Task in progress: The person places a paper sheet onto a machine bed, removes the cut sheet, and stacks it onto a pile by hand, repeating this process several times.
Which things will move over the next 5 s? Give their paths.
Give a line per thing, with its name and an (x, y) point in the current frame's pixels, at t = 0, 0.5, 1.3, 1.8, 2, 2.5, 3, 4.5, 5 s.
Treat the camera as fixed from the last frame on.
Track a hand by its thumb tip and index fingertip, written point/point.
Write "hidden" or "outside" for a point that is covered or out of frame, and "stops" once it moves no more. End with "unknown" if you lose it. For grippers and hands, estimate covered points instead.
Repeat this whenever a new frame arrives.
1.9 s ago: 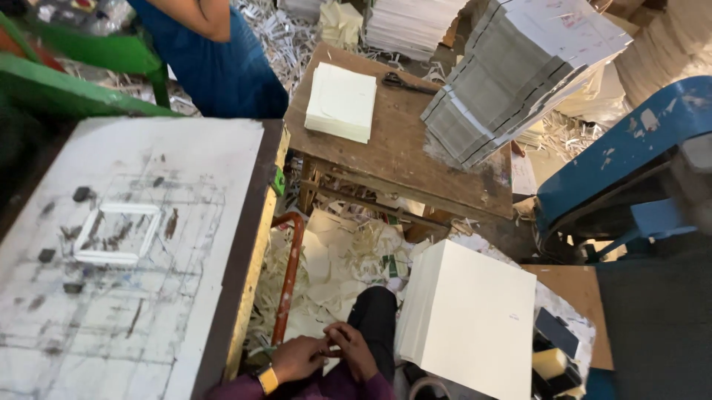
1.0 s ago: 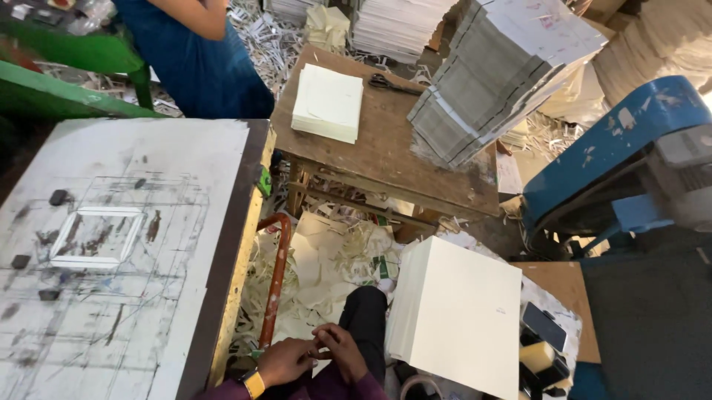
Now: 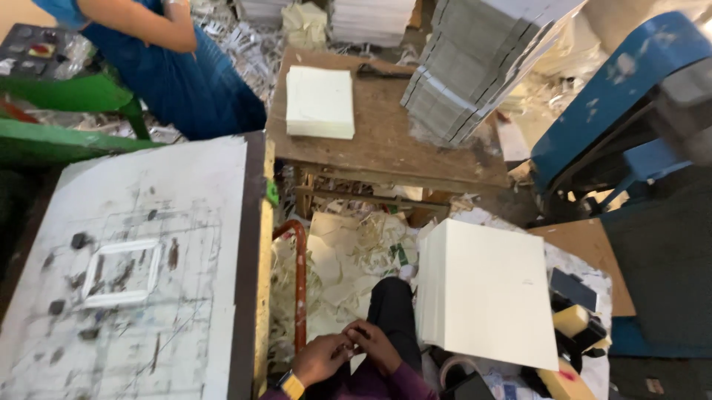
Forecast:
cream paper sheet: (498, 292) (498, 292) (498, 292) (493, 293) (483, 289) (432, 274) (142, 255) hidden hidden
cream paper sheet: hidden hidden hidden hidden hidden (421, 254) (421, 254) (421, 254) (464, 273)
left hand: (352, 355)/(350, 349) (354, 360)/(353, 353) (371, 329)/(376, 332) (399, 341)/(406, 343) (423, 348)/(431, 340) (354, 281)/(358, 280) (72, 298)/(64, 295) (323, 352)/(328, 344) (402, 332)/(410, 332)
right hand: (350, 331)/(344, 333) (352, 333)/(348, 335) (441, 312)/(453, 299) (445, 319)/(456, 315) (441, 318)/(449, 315) (436, 308)/(436, 298) (295, 358)/(290, 337) (437, 312)/(456, 309) (429, 313)/(440, 308)

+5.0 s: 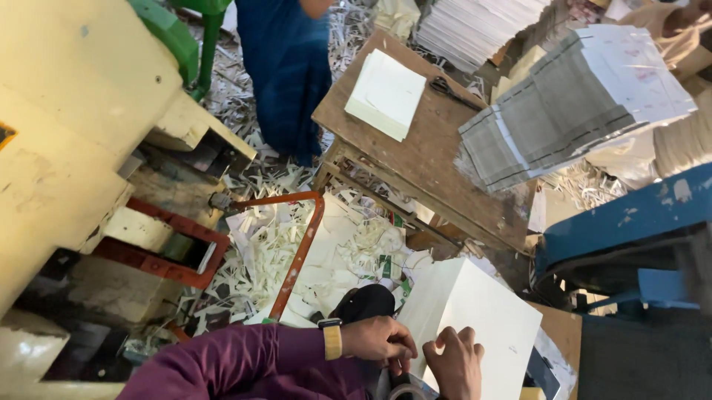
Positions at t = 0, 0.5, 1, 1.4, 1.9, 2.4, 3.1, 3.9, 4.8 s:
cream paper sheet: (487, 328) (476, 303) (333, 176) (158, 152) (367, 77) stops
cream paper sheet: hidden hidden (456, 271) (456, 271) (456, 271) (456, 271) (491, 320) (301, 220) (17, 121)
left hand: (408, 356)/(413, 359) (437, 347)/(424, 346) (259, 172)/(270, 166) (91, 172)/(90, 166) (85, 189)/(76, 189) (251, 239)/(256, 225) (426, 369)/(429, 364) (249, 208)/(263, 198) (86, 172)/(80, 173)
right hand: (431, 347)/(442, 347) (459, 325)/(466, 320) (350, 324)/(344, 318) (290, 321)/(289, 306) (299, 339)/(297, 311) (413, 329)/(426, 319) (433, 335)/(443, 338) (339, 283)/(368, 262) (279, 319)/(273, 289)

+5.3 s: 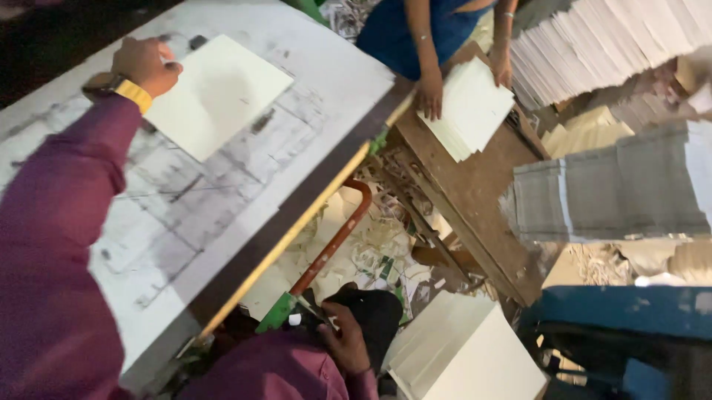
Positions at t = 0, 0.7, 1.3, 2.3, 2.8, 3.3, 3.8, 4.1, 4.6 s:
cream paper sheet: (489, 361) outside outside (218, 107) (204, 108) stops
cream paper sheet: hidden hidden hidden (501, 329) (501, 329) (501, 329) outside outside (429, 286)
left hand: (179, 67)/(166, 60) (401, 391)/(402, 389) outside (167, 94)/(163, 87) (138, 94)/(111, 84) (331, 249)/(345, 227) outside outside (383, 229)/(392, 227)
right hand: (321, 328)/(325, 306) (444, 390)/(452, 396) outside/(464, 396) (319, 325)/(317, 294) (317, 331)/(320, 303) outside outside outside (373, 392)/(373, 380)

